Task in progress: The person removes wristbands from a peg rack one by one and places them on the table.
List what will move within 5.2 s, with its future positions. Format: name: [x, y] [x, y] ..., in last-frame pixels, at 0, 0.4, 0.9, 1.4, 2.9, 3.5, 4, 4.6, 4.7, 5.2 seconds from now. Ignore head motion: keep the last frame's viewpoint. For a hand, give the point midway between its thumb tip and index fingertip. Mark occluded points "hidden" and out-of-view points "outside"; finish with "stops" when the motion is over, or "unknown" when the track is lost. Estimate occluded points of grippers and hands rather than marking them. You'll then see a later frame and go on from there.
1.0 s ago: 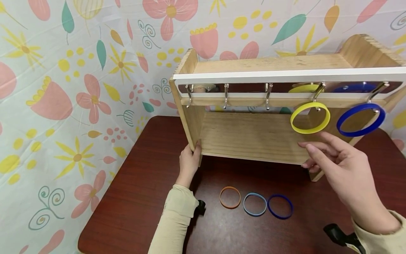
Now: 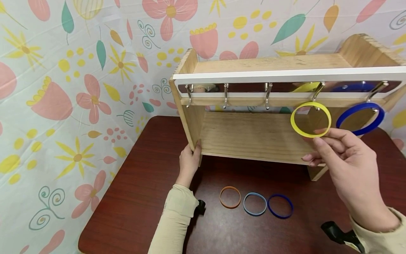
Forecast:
yellow wristband: [311, 120] [311, 120] [313, 121] [314, 125] [317, 146] [318, 153] [319, 157] [322, 163] [322, 163] [325, 167]
right hand: [322, 137] [324, 136] [329, 135] [331, 136] [335, 157] [337, 163] [339, 169] [342, 173] [342, 174] [345, 177]

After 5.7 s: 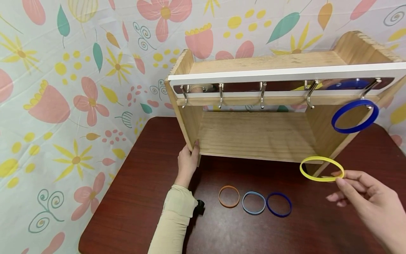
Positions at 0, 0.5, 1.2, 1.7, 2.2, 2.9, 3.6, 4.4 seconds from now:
yellow wristband: [322, 169] [322, 173] [322, 177] [319, 181] [317, 184] [315, 191] [312, 196] [312, 203]
right hand: [341, 179] [341, 183] [341, 187] [340, 190] [336, 193] [334, 198] [334, 203] [332, 209]

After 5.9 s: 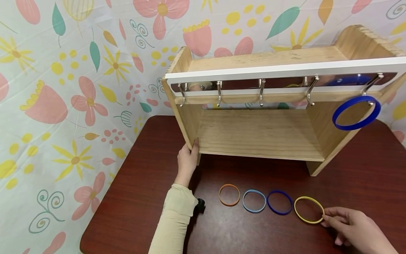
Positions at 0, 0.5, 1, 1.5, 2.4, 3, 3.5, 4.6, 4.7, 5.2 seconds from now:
dark blue wristband: [357, 113] [357, 113] [357, 113] [357, 113] [357, 113] [357, 113] [357, 113] [359, 114] [360, 114] [365, 117]
right hand: [329, 216] [331, 212] [332, 207] [334, 202] [335, 168] [345, 143] [351, 133] [362, 129] [364, 129] [372, 132]

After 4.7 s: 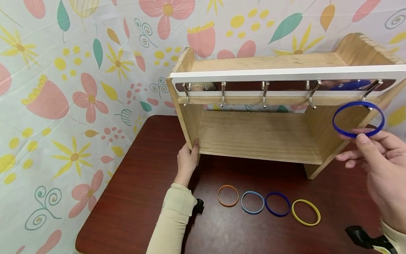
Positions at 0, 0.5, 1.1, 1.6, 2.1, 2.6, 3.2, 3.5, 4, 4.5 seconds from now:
dark blue wristband: [358, 119] [362, 122] [367, 127] [373, 139] [372, 149] [371, 157] [369, 167] [363, 172] [356, 180] [350, 187]
right hand: [363, 133] [371, 136] [376, 141] [382, 151] [382, 162] [382, 170] [381, 180] [379, 185] [372, 192] [367, 199]

